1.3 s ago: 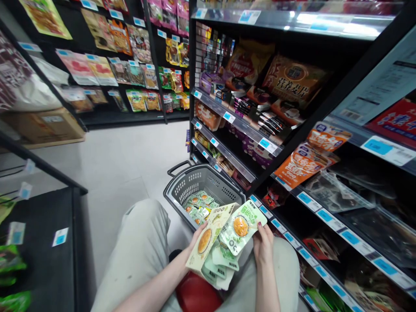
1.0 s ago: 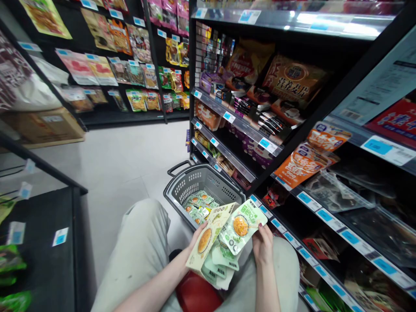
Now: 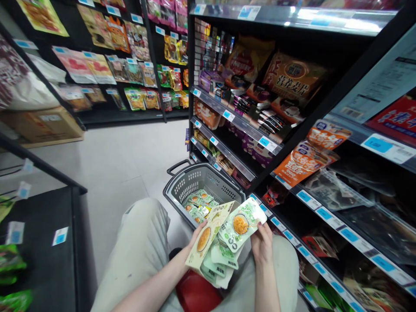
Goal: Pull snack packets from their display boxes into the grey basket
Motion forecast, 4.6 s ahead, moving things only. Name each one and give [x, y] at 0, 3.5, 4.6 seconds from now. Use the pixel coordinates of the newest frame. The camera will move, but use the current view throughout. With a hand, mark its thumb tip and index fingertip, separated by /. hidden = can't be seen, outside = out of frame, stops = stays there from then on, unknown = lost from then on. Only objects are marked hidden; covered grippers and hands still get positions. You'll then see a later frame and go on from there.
right hand: [258, 221]/[255, 212] [248, 214]/[246, 213] [267, 218]/[265, 219]

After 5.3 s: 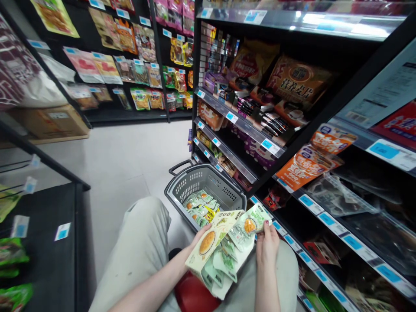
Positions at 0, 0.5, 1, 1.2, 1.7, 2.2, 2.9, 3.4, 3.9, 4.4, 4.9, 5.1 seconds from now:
cream snack display box: [217, 252] [217, 252] [218, 254] [218, 254] [218, 254] [218, 254] [218, 254] [218, 254] [218, 248] [215, 237] stops
green snack packet: [250, 225] [248, 225] [249, 226] [249, 226] [249, 227] [249, 227] [249, 227] [249, 226] [269, 234] [245, 232] [245, 228] [244, 233]
left hand: [211, 225]/[227, 233] [212, 225]/[227, 234] [212, 225]/[229, 233] [213, 225]/[229, 234] [213, 225]/[229, 235] [213, 226]/[230, 234] [214, 226]/[229, 233] [213, 225]/[229, 234] [210, 223]/[224, 229] [204, 219]/[225, 225] stops
right hand: [265, 220]/[263, 220] [263, 220]/[261, 219] [263, 220]/[262, 220] [263, 220]/[261, 219] [264, 220]/[262, 219] [264, 221]/[262, 219] [264, 221]/[262, 220] [263, 221]/[262, 220] [272, 225]/[268, 229] [251, 226]/[255, 227] [240, 234]/[234, 230] [249, 224]/[246, 225]

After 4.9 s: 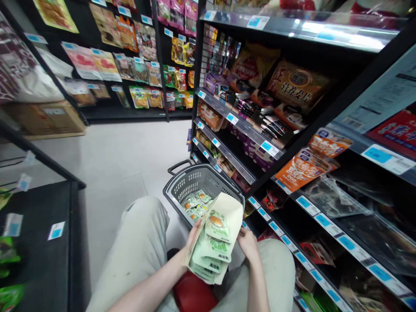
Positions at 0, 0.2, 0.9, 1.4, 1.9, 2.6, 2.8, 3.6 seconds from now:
green snack packet: [244, 228] [242, 233] [262, 220] [243, 221] [244, 221] [247, 227] [221, 195] hidden
right hand: [238, 235]/[233, 230] [247, 225]/[245, 225] [266, 226]/[268, 223] [256, 222]/[257, 219] [258, 223]/[259, 220] [243, 225]/[247, 220] [245, 219]/[246, 214] [233, 226]/[230, 227]

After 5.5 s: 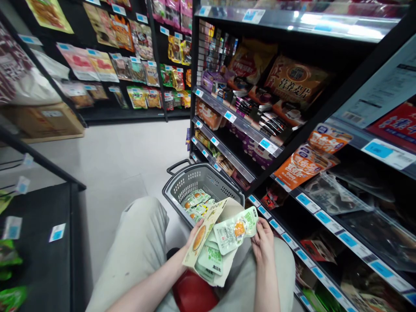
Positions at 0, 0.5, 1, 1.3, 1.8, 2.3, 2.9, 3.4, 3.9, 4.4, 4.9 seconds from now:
green snack packet: [236, 230] [240, 241] [232, 234] [231, 233] [230, 233] [230, 234] [230, 234] [230, 233] [233, 235] [241, 237] [232, 237]
right hand: [258, 221]/[257, 220] [262, 231]/[260, 230] [249, 222]/[251, 220] [250, 222]/[251, 227] [250, 222]/[252, 230] [251, 221]/[252, 230] [251, 221]/[251, 229] [250, 222]/[250, 227] [254, 226]/[254, 227] [264, 232]/[262, 232] [251, 229]/[253, 225]

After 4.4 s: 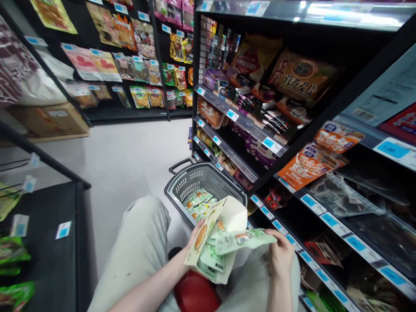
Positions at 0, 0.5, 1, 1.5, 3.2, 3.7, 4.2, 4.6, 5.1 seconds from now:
cream snack display box: [214, 239] [215, 241] [215, 241] [215, 241] [215, 240] [217, 257] [219, 258] [215, 236] [214, 237]
green snack packet: [244, 240] [235, 239] [234, 240] [234, 239] [263, 224] [263, 226] [199, 186] hidden hidden
green snack packet: hidden hidden hidden hidden hidden hidden hidden [223, 231] [242, 221]
left hand: [206, 220]/[221, 223] [205, 220]/[219, 224] [206, 220]/[219, 224] [206, 220]/[219, 224] [207, 219]/[222, 224] [209, 225]/[225, 235] [209, 225]/[223, 231] [207, 218]/[219, 221] [206, 219]/[220, 223]
right hand: [268, 235]/[266, 234] [255, 231]/[257, 227] [254, 230]/[255, 226] [253, 229]/[254, 225] [278, 231]/[279, 229] [269, 230]/[267, 227] [243, 215]/[242, 211] [235, 231]/[237, 226] [263, 223]/[259, 225]

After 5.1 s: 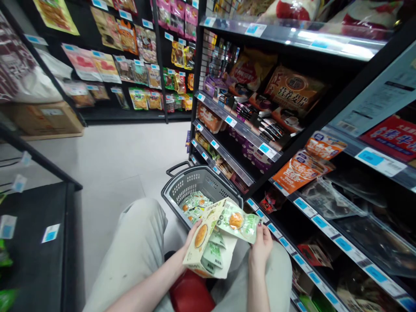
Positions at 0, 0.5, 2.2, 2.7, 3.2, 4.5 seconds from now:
green snack packet: [238, 222] [236, 227] [241, 227] [234, 239] stops
right hand: [258, 224]/[254, 226] [253, 223]/[253, 224] [268, 240]/[262, 236] [254, 231]/[257, 227] stops

